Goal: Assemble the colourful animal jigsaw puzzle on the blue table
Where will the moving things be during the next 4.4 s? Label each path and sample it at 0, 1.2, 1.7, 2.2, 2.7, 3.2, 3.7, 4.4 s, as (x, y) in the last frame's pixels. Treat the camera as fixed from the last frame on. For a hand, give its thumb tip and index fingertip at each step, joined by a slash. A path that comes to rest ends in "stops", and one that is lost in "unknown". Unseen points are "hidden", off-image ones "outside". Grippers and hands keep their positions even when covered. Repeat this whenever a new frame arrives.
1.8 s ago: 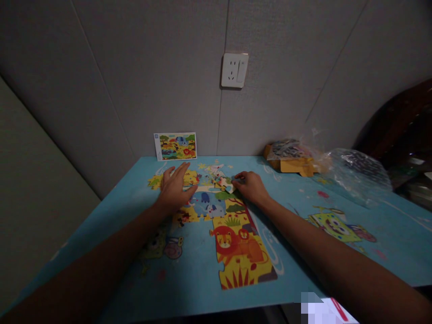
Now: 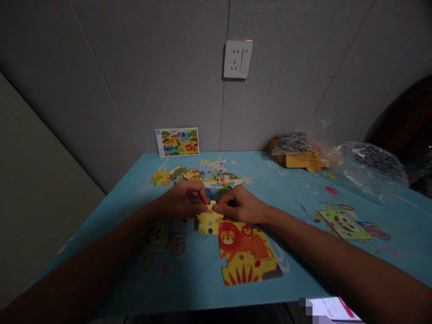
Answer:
yellow puzzle piece with grass tuft: (210, 220) (205, 226) stops
left hand: (209, 208)/(205, 206) (202, 210)/(208, 215) (201, 211)/(207, 216) (200, 212)/(207, 217) (200, 211)/(206, 216) (200, 211)/(206, 216) (201, 211)/(203, 215) (202, 213)/(197, 218)
right hand: (213, 209)/(229, 219) (217, 222)/(213, 217) (216, 224)/(212, 217) (216, 223)/(213, 217) (215, 224)/(211, 218) (216, 223)/(212, 218) (216, 224)/(212, 218) (216, 223)/(213, 221)

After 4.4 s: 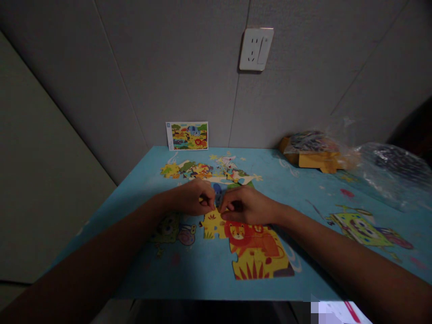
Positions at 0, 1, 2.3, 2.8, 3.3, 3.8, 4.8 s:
orange and yellow animal puzzle piece: (201, 169) (201, 169) (201, 169) (201, 169) (203, 170) (203, 169) (225, 182)
left hand: (211, 207)/(207, 212) (216, 222)/(209, 228) (209, 207)/(203, 212) (202, 175)/(199, 163) (203, 177)/(197, 167) (204, 174)/(197, 163) (219, 196)/(223, 167)
right hand: (226, 218)/(223, 216) (223, 232)/(219, 233) (237, 219)/(235, 220) (236, 211)/(240, 212) (236, 210)/(241, 211) (235, 210)/(241, 210) (228, 198)/(227, 196)

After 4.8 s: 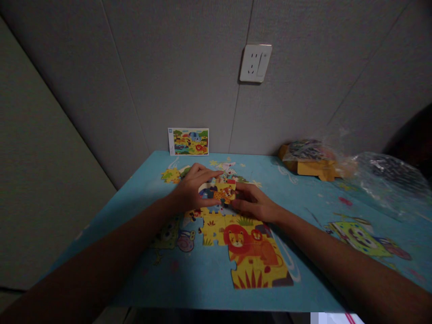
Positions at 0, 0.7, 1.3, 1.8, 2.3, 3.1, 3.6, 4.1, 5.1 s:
cream and green puzzle piece: (245, 186) (245, 186) (229, 183) (252, 174) hidden hidden hidden hidden hidden
orange and yellow animal puzzle piece: (225, 190) (254, 174) hidden hidden hidden hidden hidden hidden hidden
blue and yellow puzzle piece: hidden (235, 181) (235, 181) (235, 181) (230, 182) (229, 179) (228, 182) (243, 166) hidden
left hand: (219, 202)/(223, 173) (210, 185)/(216, 171) (219, 200)/(226, 172) (214, 188)/(222, 177) (214, 191)/(221, 178) (218, 191)/(217, 172) (219, 197)/(215, 179) (217, 190)/(214, 168) (219, 203)/(227, 175)
right hand: (228, 205)/(227, 202) (256, 174)/(264, 174) (234, 184)/(238, 181) (260, 171)/(261, 172) (231, 189)/(231, 178) (227, 194)/(227, 168) (226, 201)/(226, 174) (236, 177)/(240, 168) (234, 180)/(233, 186)

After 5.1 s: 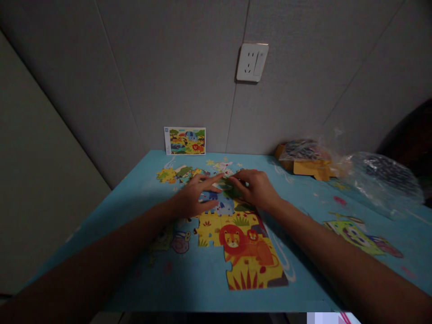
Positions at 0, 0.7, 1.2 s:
dark green puzzle piece: (228, 184) (242, 174) hidden
left hand: (216, 203)/(223, 175) (197, 179)/(187, 168) (195, 178)/(192, 173)
right hand: (230, 180)/(230, 186) (246, 173)/(245, 174) (231, 182)/(230, 184)

